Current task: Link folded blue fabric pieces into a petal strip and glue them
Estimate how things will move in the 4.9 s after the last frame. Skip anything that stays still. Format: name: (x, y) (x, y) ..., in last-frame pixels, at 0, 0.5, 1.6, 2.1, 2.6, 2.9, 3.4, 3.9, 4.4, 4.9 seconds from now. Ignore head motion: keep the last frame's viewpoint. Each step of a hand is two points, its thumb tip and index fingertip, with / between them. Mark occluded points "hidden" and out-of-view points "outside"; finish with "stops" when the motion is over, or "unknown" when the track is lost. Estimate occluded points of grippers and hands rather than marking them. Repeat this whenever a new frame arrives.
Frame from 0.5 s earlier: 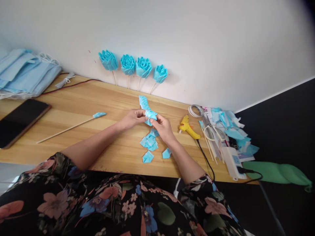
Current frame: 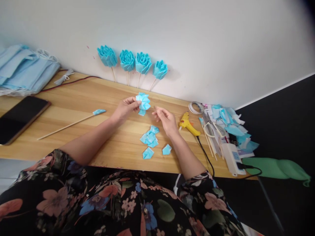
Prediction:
blue fabric petal strip: (143, 102) (142, 102) (145, 105) (148, 107) (146, 108) (148, 108) (142, 103) (137, 97) (141, 99) (141, 99)
folded blue fabric petal: (142, 113) (142, 113) (142, 113) (142, 113) (142, 113) (142, 113) (142, 113) (142, 111) (157, 116) (156, 122)
left hand: (144, 103)/(139, 107) (140, 99)/(138, 104) (146, 105)/(140, 111) (143, 101)/(140, 109) (148, 109)/(144, 109) (145, 102)/(142, 106) (142, 101)/(141, 106) (134, 96)/(134, 99) (140, 99)/(140, 103) (141, 99)/(140, 104)
right hand: (156, 110)/(152, 110) (154, 111)/(151, 109) (155, 111)/(153, 102) (155, 107)/(156, 114) (152, 109)/(152, 109) (155, 108)/(156, 107) (151, 111)/(149, 105) (143, 111)/(141, 108) (156, 116)/(160, 110) (165, 114)/(163, 110)

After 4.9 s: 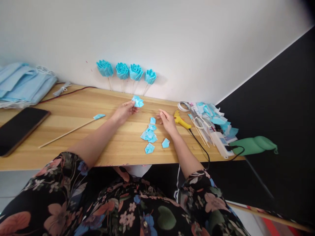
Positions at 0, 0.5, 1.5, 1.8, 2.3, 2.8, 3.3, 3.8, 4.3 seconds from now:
yellow hot glue gun: (181, 121) (179, 119) (158, 108) (156, 112) (156, 112) (156, 111) (156, 111) (157, 110) (154, 115)
right hand: (160, 112)/(157, 111) (182, 122)/(182, 113) (158, 112)/(153, 116) (155, 115)/(152, 120) (155, 116)/(152, 121) (155, 116)/(152, 121) (155, 115)/(154, 121) (156, 114)/(155, 121) (155, 118)/(154, 112)

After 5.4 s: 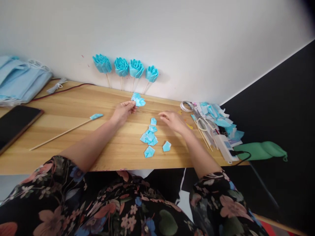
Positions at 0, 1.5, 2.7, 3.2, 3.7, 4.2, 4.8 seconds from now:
blue fabric petal strip: (138, 100) (139, 102) (140, 104) (141, 105) (141, 106) stops
folded blue fabric petal: (153, 122) (141, 107) (144, 109) (144, 110) (144, 111) (145, 110) (149, 107)
left hand: (138, 102)/(136, 106) (140, 104)/(138, 105) (144, 107)/(140, 108) (145, 107)/(143, 109) (145, 109)/(142, 110) (144, 108)/(140, 111) (142, 103)/(140, 109)
right hand: (162, 117)/(159, 116) (145, 107)/(149, 103) (145, 106)/(146, 112) (145, 110)/(149, 114) (147, 108)/(147, 114) (153, 106)/(149, 110) (149, 110)/(150, 112)

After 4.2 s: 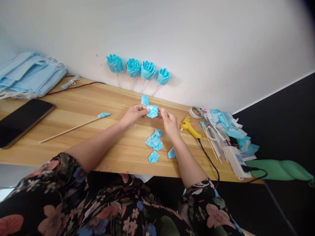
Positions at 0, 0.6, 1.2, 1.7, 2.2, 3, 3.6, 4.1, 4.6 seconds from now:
blue fabric petal strip: (150, 108) (151, 110) (150, 114) (150, 115) (154, 114) (156, 110) (164, 112) (160, 113) (151, 109)
folded blue fabric petal: (153, 113) (158, 110) (155, 114) (154, 114) (161, 112) (168, 110) (174, 110) (179, 109) (163, 113)
left hand: (152, 111)/(148, 113) (151, 105)/(147, 111) (153, 115)/(148, 116) (154, 116)/(150, 116) (155, 113)/(153, 113) (143, 100)/(144, 107) (150, 115)/(149, 115) (150, 113)/(152, 103) (134, 100)/(141, 92)
right hand: (161, 110)/(156, 113) (157, 113)/(158, 116) (154, 114)/(156, 117) (156, 113)/(155, 113) (161, 110)/(162, 118) (171, 106)/(170, 113) (178, 103)/(176, 111) (186, 102)/(182, 106) (163, 114)/(161, 112)

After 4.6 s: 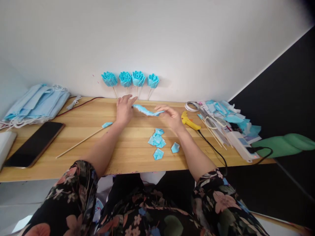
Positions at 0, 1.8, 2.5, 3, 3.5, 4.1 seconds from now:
blue fabric petal strip: (147, 111) (135, 119) stops
folded blue fabric petal: (160, 113) (143, 135) stops
right hand: (158, 113)/(156, 112) (160, 111)/(161, 116) (160, 114)/(159, 116) (152, 118)/(144, 121) (150, 118)/(145, 126) (151, 115)/(148, 124)

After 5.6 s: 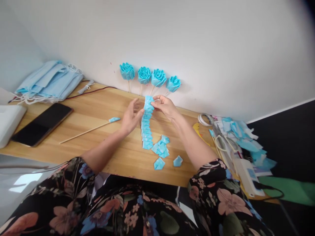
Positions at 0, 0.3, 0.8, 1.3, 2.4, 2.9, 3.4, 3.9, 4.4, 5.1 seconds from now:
blue fabric petal strip: (146, 121) (151, 121) (154, 118) (151, 118) (151, 116) (152, 116) (152, 114) (151, 114) (152, 114) (152, 117)
folded blue fabric petal: (148, 145) (147, 145) (150, 136) (152, 128) (152, 124) (152, 123) (150, 121) (149, 122) (149, 124) (148, 129)
folded blue fabric petal: (178, 161) (178, 161) (178, 161) (178, 161) (178, 161) (177, 162) (170, 132) (170, 130) hidden hidden
folded blue fabric petal: (165, 140) (165, 140) (165, 140) (165, 140) (165, 140) (165, 140) (165, 140) (166, 140) (170, 129) (172, 130)
left hand: (144, 110)/(141, 100) (155, 123)/(154, 114) (154, 128)/(156, 129) (152, 121)/(155, 122) (152, 122)/(147, 125) (152, 119)/(148, 124) (150, 116)/(147, 122) (150, 118)/(146, 122) (150, 119)/(147, 123) (151, 124)/(147, 127)
right hand: (149, 103)/(152, 101) (157, 100)/(158, 98) (158, 100)/(159, 97) (161, 116)/(158, 119) (175, 128)/(169, 124) (180, 158)/(180, 159) (170, 131)/(168, 127) (168, 142)/(166, 143) (173, 132)/(171, 134) (176, 134)/(172, 134)

